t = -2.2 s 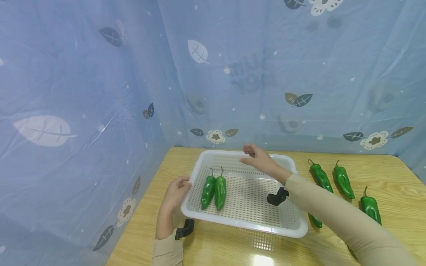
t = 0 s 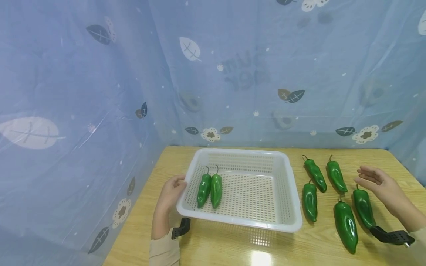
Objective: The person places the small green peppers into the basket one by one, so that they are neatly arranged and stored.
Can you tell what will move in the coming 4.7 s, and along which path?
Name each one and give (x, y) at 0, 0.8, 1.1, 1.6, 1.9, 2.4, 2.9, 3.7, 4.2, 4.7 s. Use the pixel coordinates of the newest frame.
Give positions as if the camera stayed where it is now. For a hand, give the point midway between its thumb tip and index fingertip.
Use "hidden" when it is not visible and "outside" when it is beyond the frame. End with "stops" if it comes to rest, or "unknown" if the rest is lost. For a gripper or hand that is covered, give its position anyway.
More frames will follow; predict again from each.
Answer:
green pepper: (363, 208) (365, 210) (365, 211) (364, 211) (364, 211) (366, 211) (366, 205) (345, 189) (329, 182) (317, 174)
right hand: (361, 172) (362, 190) (360, 191) (358, 193) (358, 192) (364, 192) (364, 185) (342, 171) (326, 164) (312, 157)

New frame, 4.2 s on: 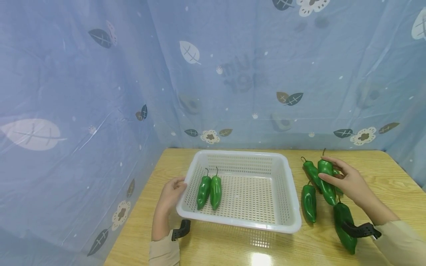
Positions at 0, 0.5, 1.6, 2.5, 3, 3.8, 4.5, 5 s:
green pepper: (327, 181) (314, 173) (276, 167) (249, 169) (238, 172) (229, 180) (228, 185) (228, 189)
right hand: (324, 165) (310, 158) (272, 153) (244, 157) (231, 161) (223, 169) (222, 175) (222, 181)

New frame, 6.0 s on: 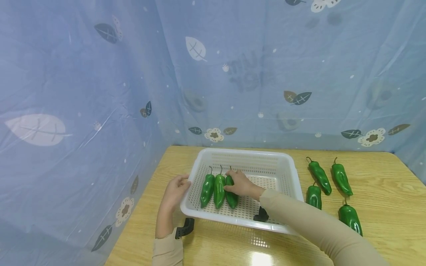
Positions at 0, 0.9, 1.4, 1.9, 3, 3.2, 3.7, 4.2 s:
right hand: (225, 182) (225, 182) (226, 179) (228, 168) (246, 148) (254, 144) (281, 143) (310, 153)

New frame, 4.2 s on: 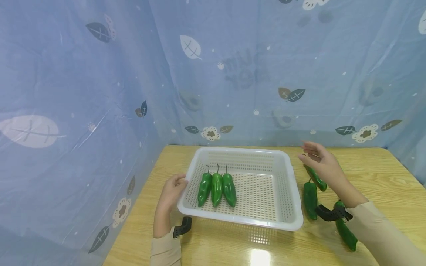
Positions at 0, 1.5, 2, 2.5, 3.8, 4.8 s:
plump green pepper: (345, 229) (346, 223) (346, 225) (345, 224) (344, 223) (336, 204)
right hand: (304, 149) (342, 199) (339, 203) (339, 203) (340, 200) (330, 182)

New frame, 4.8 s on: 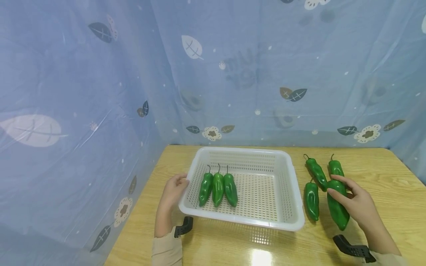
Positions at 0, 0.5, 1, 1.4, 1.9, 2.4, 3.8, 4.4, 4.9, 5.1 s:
plump green pepper: (337, 204) (326, 190) (311, 176) (298, 172) (277, 168) (260, 170) (243, 182) (241, 186) (240, 188) (240, 190)
right hand: (331, 182) (320, 168) (306, 157) (291, 154) (270, 151) (252, 154) (236, 170) (234, 174) (234, 177) (233, 178)

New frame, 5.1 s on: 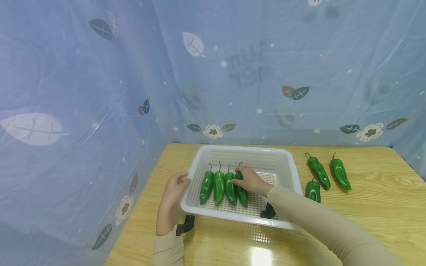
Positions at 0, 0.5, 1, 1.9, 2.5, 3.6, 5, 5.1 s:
right hand: (234, 176) (234, 177) (235, 172) (238, 159) (252, 144) (310, 132) (335, 161) (334, 161)

